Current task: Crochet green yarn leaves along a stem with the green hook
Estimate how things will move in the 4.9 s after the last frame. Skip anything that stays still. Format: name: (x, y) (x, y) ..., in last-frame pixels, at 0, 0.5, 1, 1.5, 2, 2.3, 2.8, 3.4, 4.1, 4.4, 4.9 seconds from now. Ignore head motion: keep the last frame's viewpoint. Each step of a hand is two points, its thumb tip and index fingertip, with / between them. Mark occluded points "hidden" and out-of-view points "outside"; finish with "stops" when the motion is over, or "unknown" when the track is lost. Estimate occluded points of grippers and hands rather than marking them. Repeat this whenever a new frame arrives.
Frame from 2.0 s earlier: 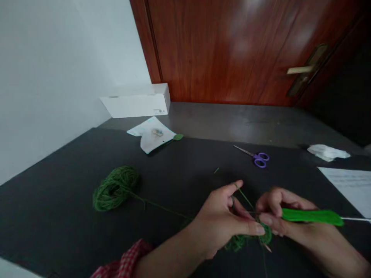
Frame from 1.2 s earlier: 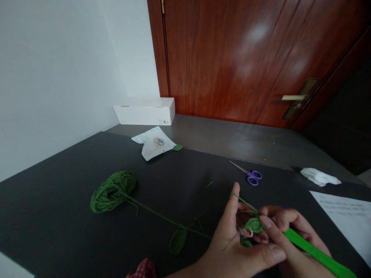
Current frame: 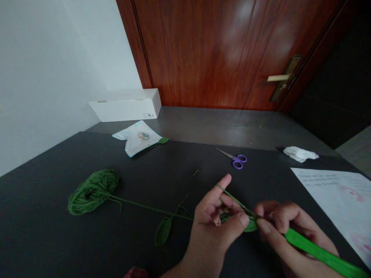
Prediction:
green-handled crochet hook: (318, 252) (313, 243) (312, 243) (309, 247) (321, 243) (329, 230) (333, 230) (322, 224) (315, 232) (305, 243) (299, 244)
green crochet leaf piece with pink stitch marker: (248, 224) (251, 225) (250, 227) (247, 225) (251, 222) (259, 212) (262, 218) (269, 230) (257, 218) (247, 217) (245, 222)
ball of green yarn: (94, 192) (94, 192) (94, 192) (94, 192) (94, 192) (94, 192) (89, 194) (83, 196) stops
left hand: (249, 214)/(231, 178) (251, 217)/(223, 176) (251, 219)/(223, 178) (247, 213)/(224, 179) (263, 234)/(228, 178) (190, 197)/(198, 183) unknown
right hand: (259, 222)/(279, 234) (258, 216)/(272, 224) (254, 214)/(270, 224) (252, 218)/(264, 223) (257, 212)/(273, 222) (265, 201)/(280, 208) (266, 203)/(280, 211) (272, 211)/(278, 206) (263, 208)/(275, 217) (255, 216)/(268, 225) (254, 219)/(266, 229)

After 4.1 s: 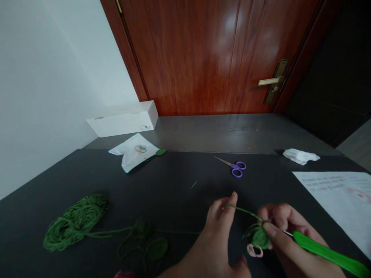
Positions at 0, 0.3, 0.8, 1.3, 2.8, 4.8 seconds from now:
green-handled crochet hook: (325, 253) (314, 265) (308, 269) (311, 266) (318, 268) (311, 273)
green crochet leaf piece with pink stitch marker: (260, 236) (249, 235) (247, 242) (251, 248) (255, 251) (250, 241)
left hand: (245, 267)/(238, 196) (260, 242)/(237, 199) (248, 227)/(233, 196) (249, 233)/(231, 193) (259, 246)/(233, 197) (249, 232)/(230, 195)
right hand: (265, 224)/(279, 234) (258, 233)/(273, 244) (256, 238)/(271, 250) (257, 238)/(269, 244) (261, 245)/(275, 249) (285, 263)/(279, 270)

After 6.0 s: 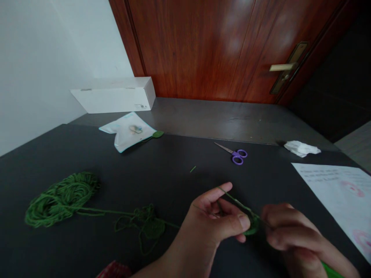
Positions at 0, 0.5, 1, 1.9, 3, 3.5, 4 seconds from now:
green-handled crochet hook: (328, 269) (288, 212) (322, 224) (320, 260) hidden (302, 217) (299, 215)
green crochet leaf piece with pink stitch marker: (252, 224) (256, 232) (254, 235) (249, 231) (251, 237) (252, 241) (250, 233)
left hand: (256, 221)/(234, 186) (258, 223)/(238, 189) (262, 226)/(240, 193) (258, 224)/(238, 191) (256, 230)/(247, 191) (257, 236)/(257, 201) (256, 229)/(252, 194)
right hand: (298, 267)/(268, 251) (281, 190)/(281, 223) (309, 197)/(299, 240) (331, 250)/(300, 269) unknown

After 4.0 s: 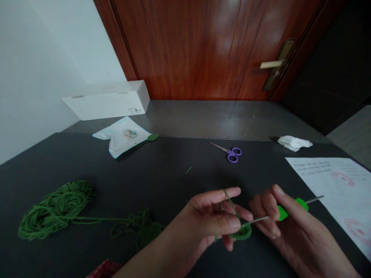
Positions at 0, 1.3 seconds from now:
green-handled crochet hook: (288, 209) (299, 214)
green crochet leaf piece with pink stitch marker: (242, 231) (238, 220)
left hand: (246, 227)/(244, 192) (236, 209)/(235, 213)
right hand: (273, 187)/(275, 221) (286, 194)/(277, 222)

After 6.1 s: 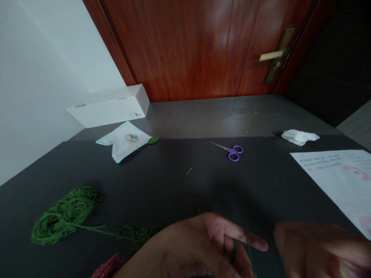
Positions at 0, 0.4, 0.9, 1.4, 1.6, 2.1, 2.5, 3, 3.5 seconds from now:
green-handled crochet hook: hidden hidden (311, 241) (294, 228) (288, 223) (296, 220) (312, 225) (314, 224) (323, 246)
green crochet leaf piece with pink stitch marker: (249, 255) (246, 245) (242, 234) (253, 248) (253, 247) (259, 264) (259, 268) (259, 269) (252, 259)
left hand: outside/(271, 255) outside/(269, 255) (251, 233)/(232, 186) (260, 246)/(247, 202) (263, 250)/(243, 202) (269, 262)/(251, 211) (270, 262)/(251, 212) (271, 270)/(253, 213) (259, 252)/(246, 204)

